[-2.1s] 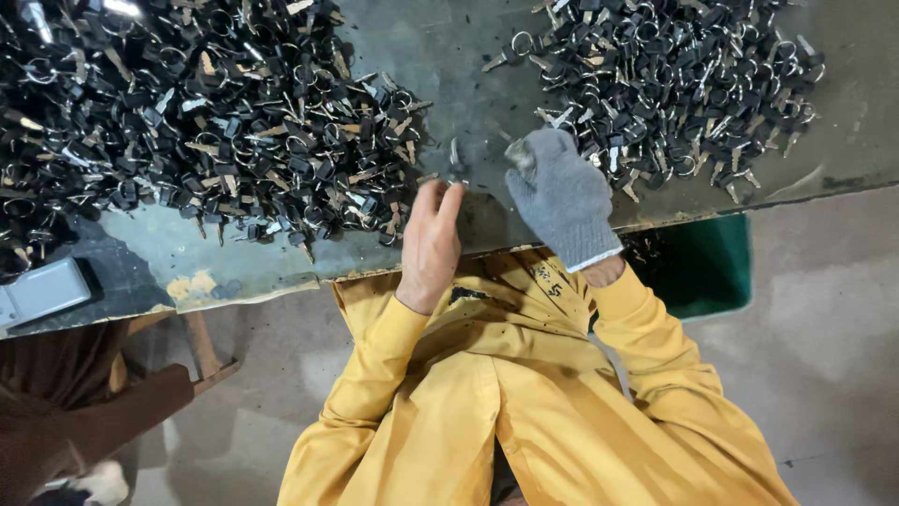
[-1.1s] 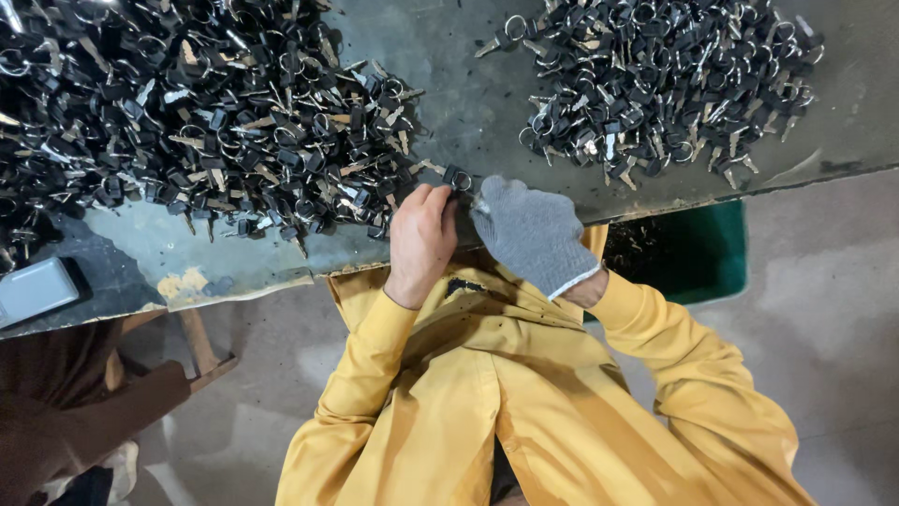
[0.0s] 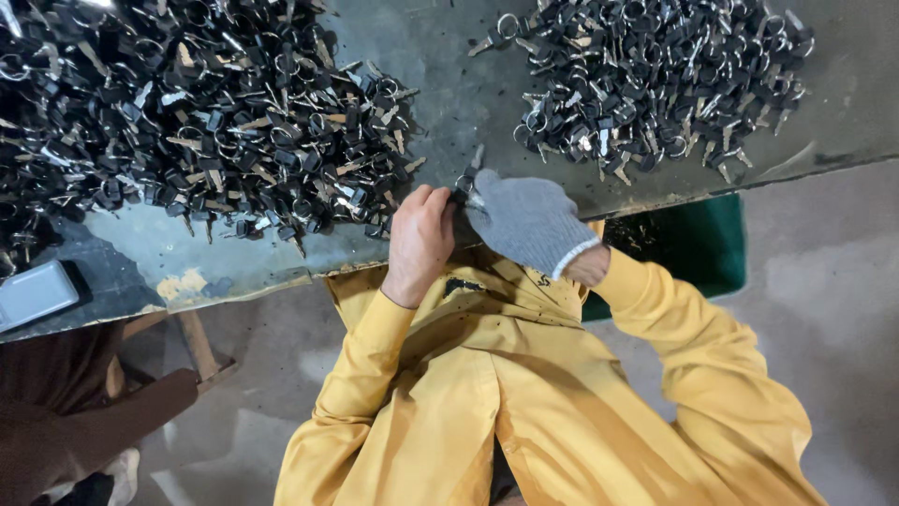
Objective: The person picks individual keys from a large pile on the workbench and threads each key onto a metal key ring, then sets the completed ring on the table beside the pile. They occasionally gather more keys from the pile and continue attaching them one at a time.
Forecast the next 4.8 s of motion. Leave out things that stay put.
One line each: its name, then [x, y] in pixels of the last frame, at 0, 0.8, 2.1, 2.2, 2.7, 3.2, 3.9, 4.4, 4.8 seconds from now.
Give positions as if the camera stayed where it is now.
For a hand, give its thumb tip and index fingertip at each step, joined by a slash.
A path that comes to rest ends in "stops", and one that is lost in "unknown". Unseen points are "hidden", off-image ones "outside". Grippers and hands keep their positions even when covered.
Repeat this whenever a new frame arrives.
small blade tool with wrapped handle: [475, 201] hidden [494, 204] [490, 205] [485, 201] [491, 203] [500, 207] [610, 156] [805, 15]
heap of black-headed keys: [660, 76] [660, 76] [660, 76] [660, 76] [660, 76] [660, 76] [660, 76] [660, 76] [651, 53]
left hand: [448, 207]/[448, 193] [450, 213]/[447, 190] [469, 211]/[460, 200] [458, 219]/[459, 200] [461, 212]/[458, 191] [456, 213]/[472, 182] [471, 210]/[470, 178] [509, 193]/[510, 133] [533, 177]/[546, 23]
right hand: [476, 209]/[496, 196] [476, 223]/[493, 215] [487, 213]/[506, 202] [484, 211]/[504, 200] [481, 210]/[508, 193] [482, 215]/[497, 198] [485, 221]/[504, 201] [588, 162]/[621, 131] [766, 22]/outside

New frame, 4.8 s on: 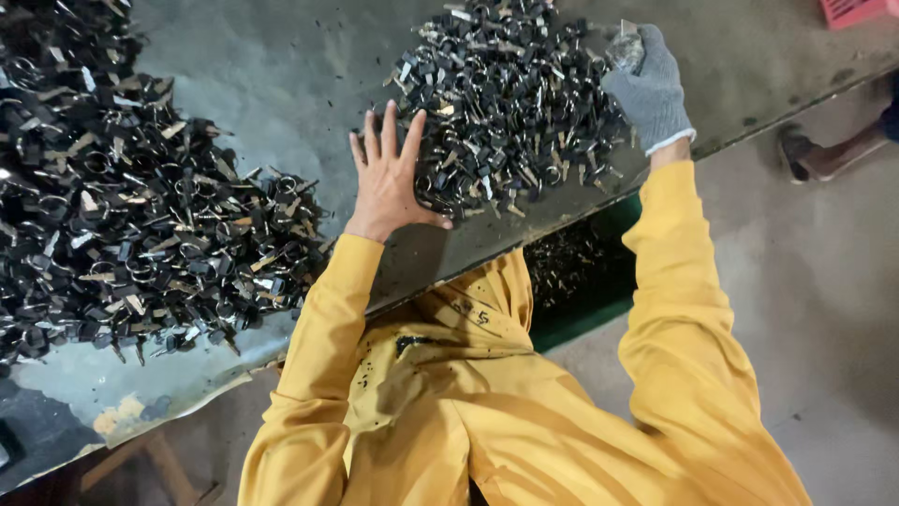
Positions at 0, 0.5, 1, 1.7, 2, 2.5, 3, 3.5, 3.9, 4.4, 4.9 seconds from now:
small blade tool with wrapped handle: [625, 51] [607, 95] [680, 173] [543, 19] [586, 84] [665, 153] [457, 19] [601, 151] [643, 211] [423, 260] [416, 250]
heap of black-headed keys: [506, 107] [522, 107] [526, 97] [530, 88] [580, 167] [627, 219] [471, 47] [586, 145] [563, 263] stops
pair of black-headed keys on a ring: hidden hidden hidden hidden hidden hidden hidden [330, 305] [331, 254] [395, 266] [402, 246]
left hand: [454, 227]/[423, 100] [543, 233]/[526, 117] [615, 258]/[625, 175] [512, 185]/[507, 53] [565, 229]/[567, 111] [606, 295]/[635, 218] [412, 280]/[393, 255] [350, 306]/[321, 284] [351, 275]/[341, 260] [404, 260]/[388, 264] [399, 274]/[395, 256]
right hand: [599, 61]/[618, 11] [586, 117]/[601, 63] [660, 195]/[674, 162] [527, 47]/[525, 0] [571, 107]/[569, 66] [648, 167]/[663, 126] [466, 37]/[443, 1] [603, 179]/[586, 148] [644, 232]/[635, 198] [408, 286]/[407, 240] [414, 253]/[422, 235]

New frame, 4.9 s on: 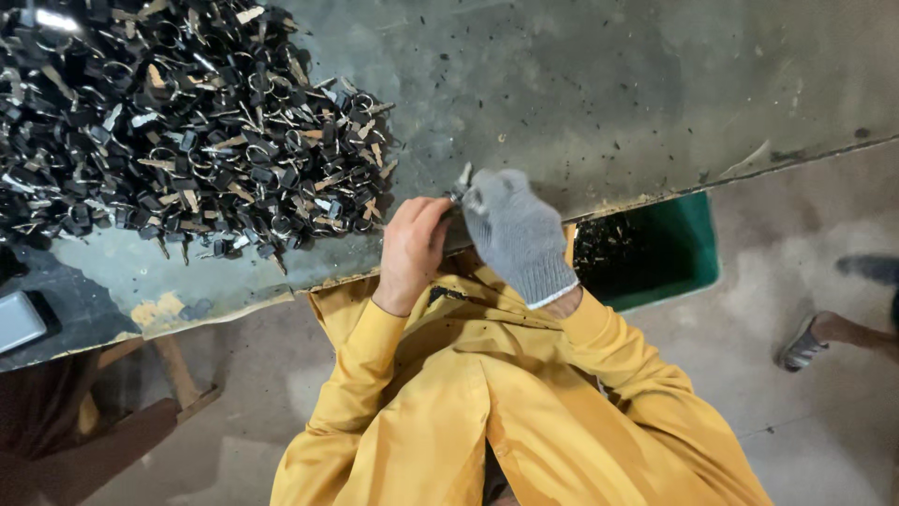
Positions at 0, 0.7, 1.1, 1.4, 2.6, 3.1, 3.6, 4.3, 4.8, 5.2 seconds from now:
small blade tool with wrapped handle: [475, 201] [462, 214] [456, 219] [484, 213] [459, 222] hidden hidden [466, 224] stops
pair of black-headed keys on a ring: [457, 194] [448, 203] [446, 203] [456, 198] [444, 207] [447, 205] [449, 201] [451, 207] [450, 205] [448, 200]
left hand: [446, 223]/[448, 204] [439, 225]/[434, 213] [440, 224]/[435, 215] [445, 217]/[441, 204] [436, 228]/[429, 216] [433, 227]/[436, 212] [435, 234]/[438, 211] [436, 236]/[436, 219] [437, 234]/[439, 221] [436, 228]/[439, 193]
right hand: [472, 204]/[485, 186] [462, 222]/[479, 213] [459, 223]/[473, 214] [473, 225]/[492, 208] [454, 231]/[470, 219] [472, 231]/[477, 212] [465, 229]/[475, 215] stops

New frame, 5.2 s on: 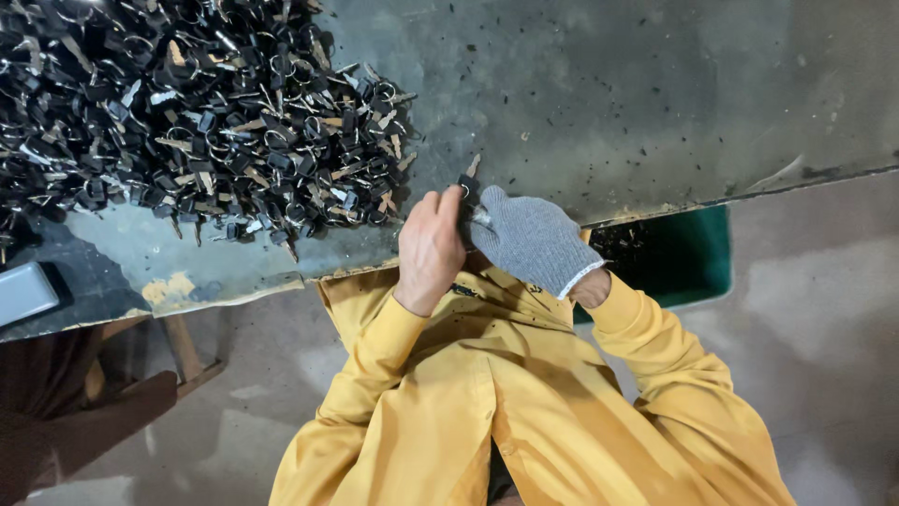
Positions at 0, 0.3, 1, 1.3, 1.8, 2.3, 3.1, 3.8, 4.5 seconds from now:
small blade tool with wrapped handle: [480, 216] [479, 225] [476, 219] [481, 215] [485, 197] [492, 192] [460, 197] [460, 198] [472, 203]
pair of black-headed keys on a ring: [464, 195] [464, 208] [462, 191] [467, 192] [471, 171] [531, 144] stops
pair of black-headed keys on a ring: hidden hidden hidden hidden [409, 175] [458, 203] [452, 183] [453, 183] [446, 190]
left hand: [449, 223]/[455, 187] [456, 221]/[463, 193] [454, 223]/[458, 199] [458, 224]/[462, 196] [414, 191]/[403, 175] [458, 213]/[457, 191] [442, 212]/[444, 199] stops
right hand: [474, 224]/[496, 212] [467, 230]/[473, 203] [475, 224]/[485, 215] [480, 217]/[492, 211] [476, 209]/[489, 179] [477, 209]/[479, 170] [466, 203]/[477, 189] [464, 206]/[479, 192] [468, 215]/[490, 199]

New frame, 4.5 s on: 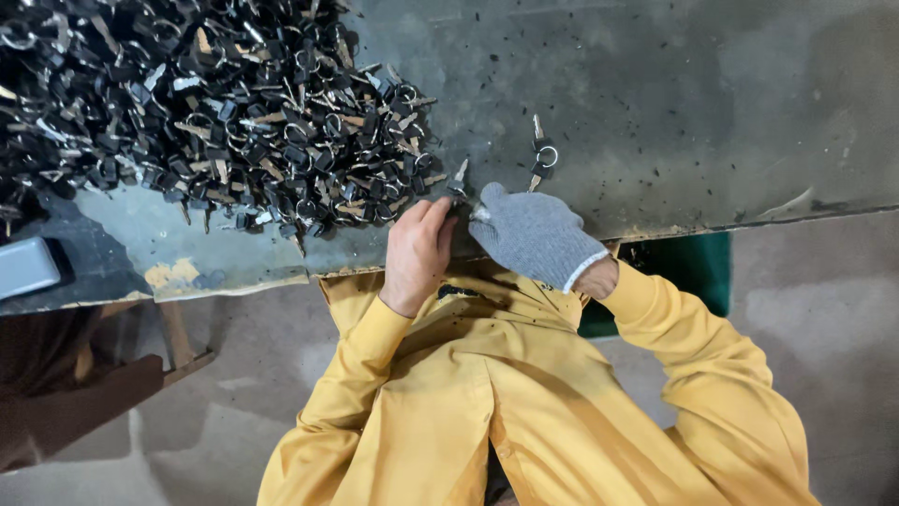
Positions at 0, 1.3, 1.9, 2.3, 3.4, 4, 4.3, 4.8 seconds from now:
small blade tool with wrapped handle: [480, 211] [494, 214] [484, 212] hidden hidden [498, 188] [480, 223] [466, 217]
pair of black-headed keys on a ring: [455, 195] [474, 197] [470, 195] [470, 194] [467, 192] [505, 155] [525, 146] [525, 146]
pair of black-headed keys on a ring: hidden hidden hidden hidden hidden [420, 176] [439, 195] [444, 200]
left hand: [452, 222]/[449, 201] [465, 214]/[457, 203] [456, 218]/[451, 192] [455, 220]/[458, 192] [453, 224]/[458, 201] [440, 205]/[429, 194] [445, 219]/[440, 203] [445, 222]/[445, 209]
right hand: [476, 222]/[498, 208] [483, 225]/[503, 212] [476, 222]/[495, 205] [475, 229]/[486, 213] [476, 224]/[489, 214] [486, 209]/[496, 180] [472, 235]/[495, 222] [471, 225]/[488, 217]

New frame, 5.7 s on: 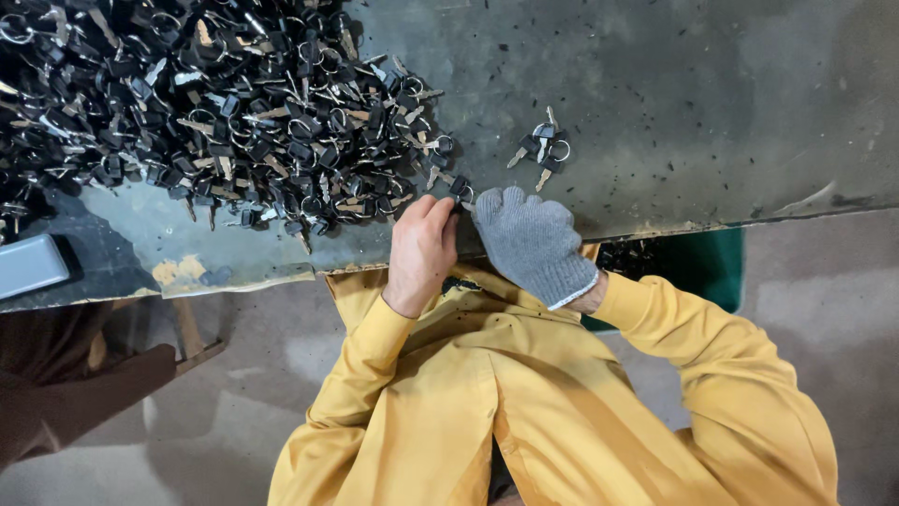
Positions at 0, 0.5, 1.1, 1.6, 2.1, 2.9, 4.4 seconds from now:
small blade tool with wrapped handle: [471, 209] [477, 230] [495, 219] [502, 215] [483, 216] [479, 222] [485, 218]
pair of black-headed keys on a ring: [462, 194] [466, 194] [470, 196] [481, 203] [476, 202] [470, 192] [468, 188]
left hand: [451, 218]/[452, 204] [456, 225]/[455, 197] [465, 225]/[463, 205] [476, 214]/[466, 207] [459, 227]/[464, 212] [460, 218]/[463, 196] [457, 215]/[457, 197]
right hand: [487, 216]/[501, 210] [479, 235]/[496, 224] [491, 232]/[509, 211] [490, 227]/[512, 212] [485, 222]/[504, 213] stops

